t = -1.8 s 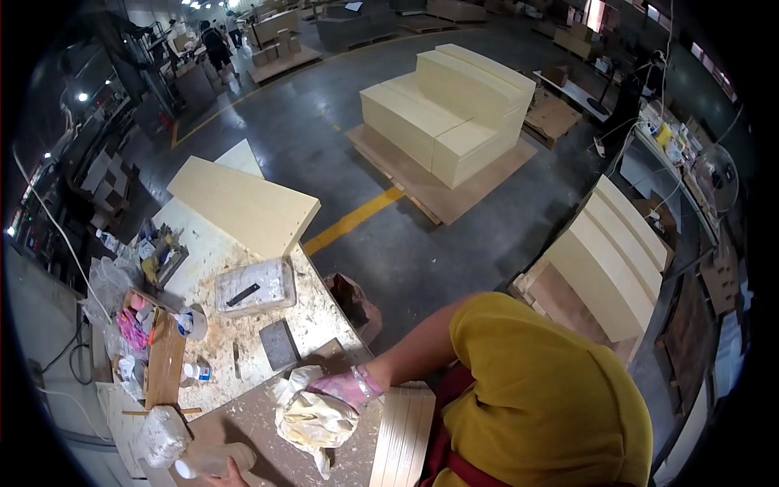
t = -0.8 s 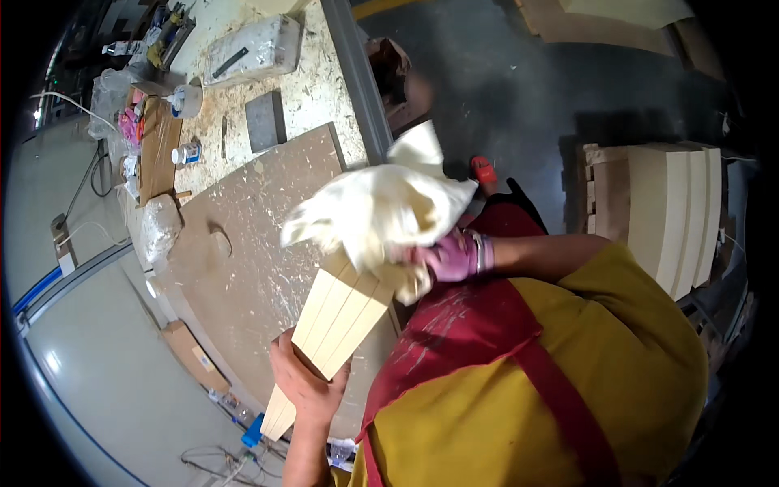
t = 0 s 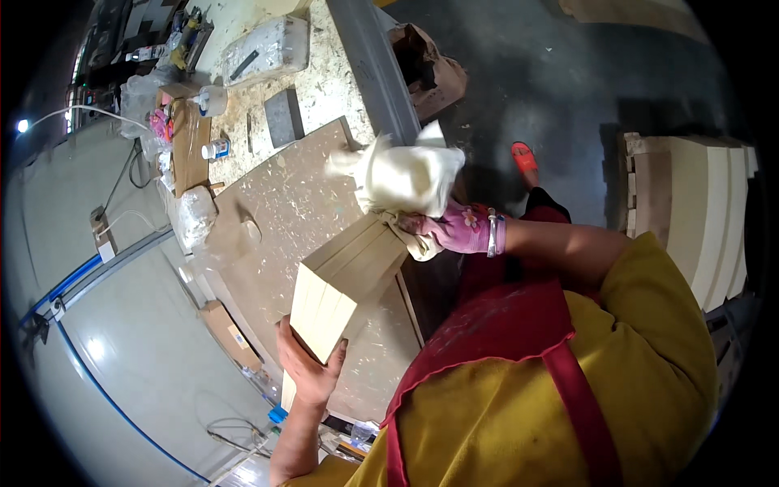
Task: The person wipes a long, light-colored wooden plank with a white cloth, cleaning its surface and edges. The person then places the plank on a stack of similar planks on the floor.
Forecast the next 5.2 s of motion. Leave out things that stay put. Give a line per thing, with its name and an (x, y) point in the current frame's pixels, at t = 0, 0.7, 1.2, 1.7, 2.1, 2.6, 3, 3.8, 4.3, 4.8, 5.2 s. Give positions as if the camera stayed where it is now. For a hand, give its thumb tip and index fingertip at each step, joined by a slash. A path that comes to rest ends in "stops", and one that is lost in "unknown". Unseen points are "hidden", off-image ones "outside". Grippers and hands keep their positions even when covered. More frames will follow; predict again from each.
white cloth: (405, 183) (405, 145) (340, 226) (402, 174) (440, 212) (392, 159) (322, 215) (357, 186) (394, 175) (399, 170) (401, 175)
bundle of light wooden planks: (335, 298) (324, 300) (321, 323) (331, 295) (325, 295) (333, 297) (327, 322) (341, 305) (335, 293) stops
left hand: (346, 342)/(291, 317) (341, 346)/(280, 320) (346, 344)/(291, 318) (343, 345)/(292, 320) (342, 347)/(285, 322) (359, 336)/(284, 292) (355, 325)/(296, 297) (363, 326)/(297, 292) (345, 331)/(290, 287) (306, 311)/(309, 299) (311, 308)/(309, 283)
right hand: (399, 244)/(369, 228) (398, 194)/(385, 185) (366, 270)/(334, 240) (388, 232)/(365, 210) (437, 202)/(433, 196) (410, 204)/(396, 189) (362, 265)/(352, 248) (361, 264)/(342, 249) (394, 212)/(380, 202) (393, 219)/(381, 196) (395, 231)/(377, 208)

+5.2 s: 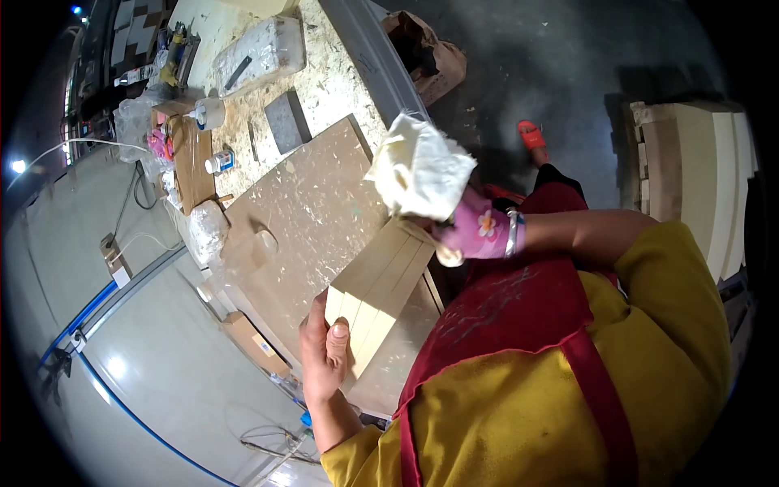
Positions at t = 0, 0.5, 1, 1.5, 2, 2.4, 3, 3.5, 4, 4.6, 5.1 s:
white cloth: (420, 170) (344, 229) (351, 226) (427, 156) (415, 189) (384, 214) (390, 212) (433, 181) (386, 267) (338, 266) (418, 192)
bundle of light wooden planks: (369, 298) (364, 332) (362, 327) (365, 295) (369, 308) (368, 319) (374, 320) (376, 310) (394, 270) (415, 222) (379, 305)
left hand: (342, 319)/(336, 292) (338, 316)/(333, 291) (386, 339)/(323, 294) (382, 334)/(320, 294) (385, 344)/(320, 308) (384, 340)/(334, 309) (392, 339)/(336, 306) (387, 347)/(334, 298) (394, 342)/(352, 302) (390, 340)/(355, 307) (387, 340)/(334, 301)
right hand: (419, 230)/(398, 207) (404, 274)/(383, 258) (413, 261)/(396, 246) (428, 201)/(412, 196) (417, 237)/(394, 213) (386, 278)/(352, 252) (388, 223)/(384, 257) (443, 226)/(430, 234) (383, 232)/(371, 283) (408, 294)/(372, 284) (423, 207)/(406, 229)

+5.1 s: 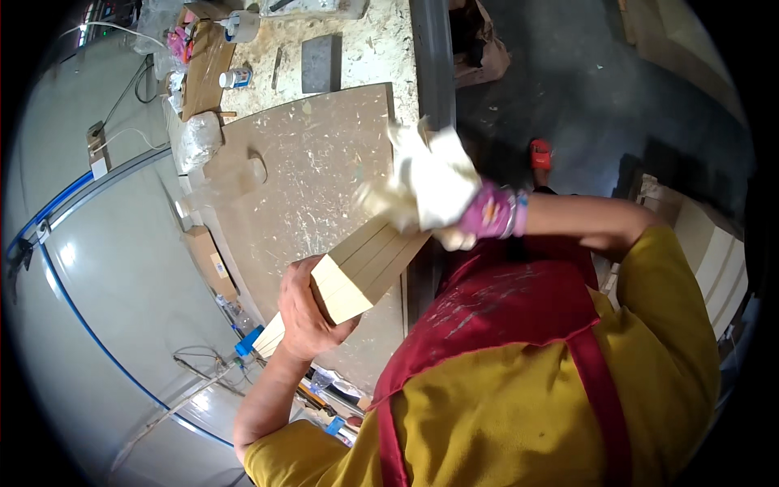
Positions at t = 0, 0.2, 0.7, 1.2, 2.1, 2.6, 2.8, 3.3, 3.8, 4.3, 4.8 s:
white cloth: (426, 180) (489, 142) (373, 234) (395, 208) (368, 230) (460, 170) (462, 174) (447, 187) stops
bundle of light wooden planks: (355, 273) (357, 269) (267, 336) (352, 282) (347, 307) (354, 276) (347, 276) (345, 274) (374, 283) (384, 292) (354, 275)
left hand: (352, 307)/(316, 259) (353, 305)/(319, 258) (359, 318)/(337, 270) (356, 305)/(326, 260) (357, 303)/(330, 259) (366, 309)/(320, 251) (334, 316)/(311, 263) (321, 297)/(316, 275) (359, 321)/(363, 267) (369, 320)/(376, 278) (316, 278)/(325, 250)
right hand: (425, 196)/(402, 209) (479, 157)/(471, 148) (411, 223)/(372, 238) (408, 274)/(384, 271) (395, 278)/(367, 258) (462, 183)/(448, 171) (457, 175)/(446, 174) (437, 195)/(417, 203) (429, 207)/(421, 192) (425, 197)/(422, 190) (426, 199)/(421, 213)

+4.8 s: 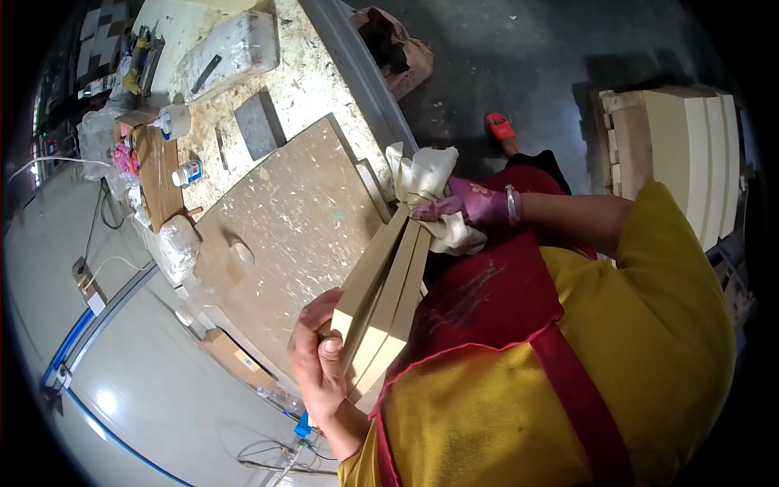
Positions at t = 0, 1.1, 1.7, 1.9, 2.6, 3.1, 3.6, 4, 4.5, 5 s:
white cloth: (426, 186) (294, 244) (290, 263) (370, 180) (362, 235) (352, 262) (433, 150) (294, 321) (409, 142) (431, 139)
bundle of light wooden planks: (375, 317) (329, 328) (326, 342) (348, 309) (362, 333) (378, 352) (373, 315) (398, 240) (369, 315) (371, 315)
left hand: (335, 335)/(335, 304) (363, 315)/(297, 292) (368, 324)/(307, 299) (374, 325)/(312, 303) (388, 334)/(326, 311) (399, 335)/(335, 314) (400, 332)/(336, 312) (389, 350)/(351, 321) (396, 329)/(336, 313) (395, 329)/(334, 311)
right hand: (413, 212)/(415, 228) (356, 281)/(331, 269) (334, 300)/(314, 285) (379, 239)/(350, 213) (378, 299)/(360, 286) (399, 288)/(368, 269) (426, 166)/(407, 154) (357, 302)/(332, 286) (400, 193)/(384, 182) (421, 177)/(410, 178)

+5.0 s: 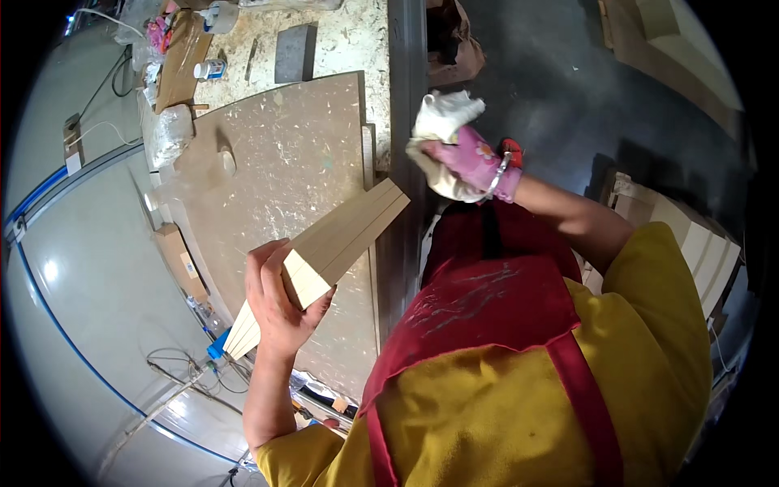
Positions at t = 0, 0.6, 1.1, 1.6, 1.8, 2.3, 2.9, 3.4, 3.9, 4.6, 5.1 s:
white cloth: (443, 134) (450, 133) (456, 185) (465, 178) (476, 169) (469, 171) (449, 22) (263, 126) stops
bundle of light wooden planks: (319, 262) (316, 261) (315, 264) (255, 326) (260, 331) (262, 320) (281, 267) (268, 288) (292, 251) (283, 277) (264, 306)
left hand: (334, 283)/(289, 245) (333, 281)/(284, 243) (335, 280)/(287, 242) (339, 267)/(295, 239) (335, 262)/(290, 243) (331, 254)/(287, 237) (346, 240)/(296, 200) (332, 272)/(265, 240) (239, 310)/(230, 293) (225, 350)/(228, 336) (271, 339)/(233, 318)
right hand: (416, 163)/(407, 159) (442, 149)/(442, 152) (430, 203)/(415, 188) (450, 198)/(442, 189) (463, 201)/(457, 188) (450, 196)/(453, 173) (430, 67)/(424, 37) (341, 150)/(324, 130) (337, 156)/(311, 128) (328, 185)/(320, 166) (343, 144)/(328, 126)

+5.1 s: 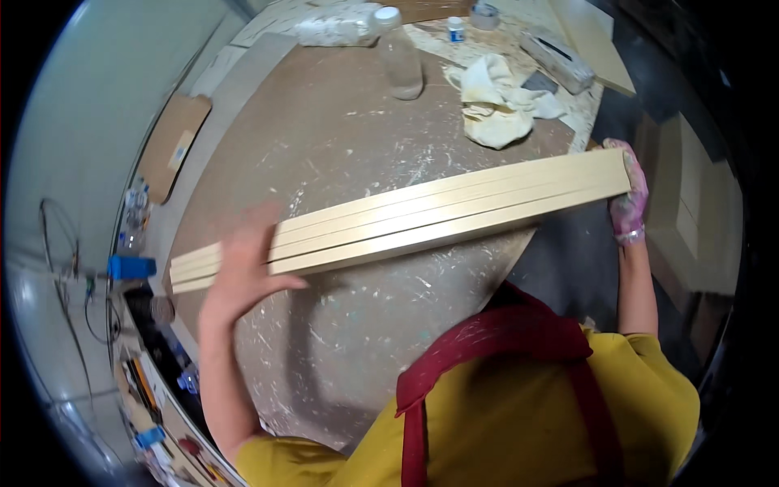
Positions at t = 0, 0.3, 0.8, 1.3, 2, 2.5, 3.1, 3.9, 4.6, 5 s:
white cloth: (499, 103) (499, 103) (499, 103) (499, 103) (499, 103) (499, 103) (499, 103) (499, 103) (499, 103) (479, 105)
bundle of light wooden planks: (402, 222) (420, 246) (371, 277) (298, 254) (290, 264) (335, 400) (378, 382) (413, 393) (347, 297) (338, 282)
left hand: (290, 290)/(270, 220) (310, 309)/(279, 259) (341, 397)/(287, 376) (343, 382)/(287, 380) (331, 382)/(281, 374) (390, 480)/(347, 470) (434, 425)/(396, 432) (460, 389)/(432, 393) (439, 443)/(386, 450) (432, 448)/(379, 452)
right hand: (629, 153)/(609, 142) (624, 154)/(603, 145) (468, 70)/(447, 75) (290, 67)/(280, 77) (292, 358)/(288, 345) (282, 346)/(278, 328) (283, 280)/(276, 266) (437, 381)/(363, 408) (427, 419)/(389, 431) (490, 116)/(484, 87)

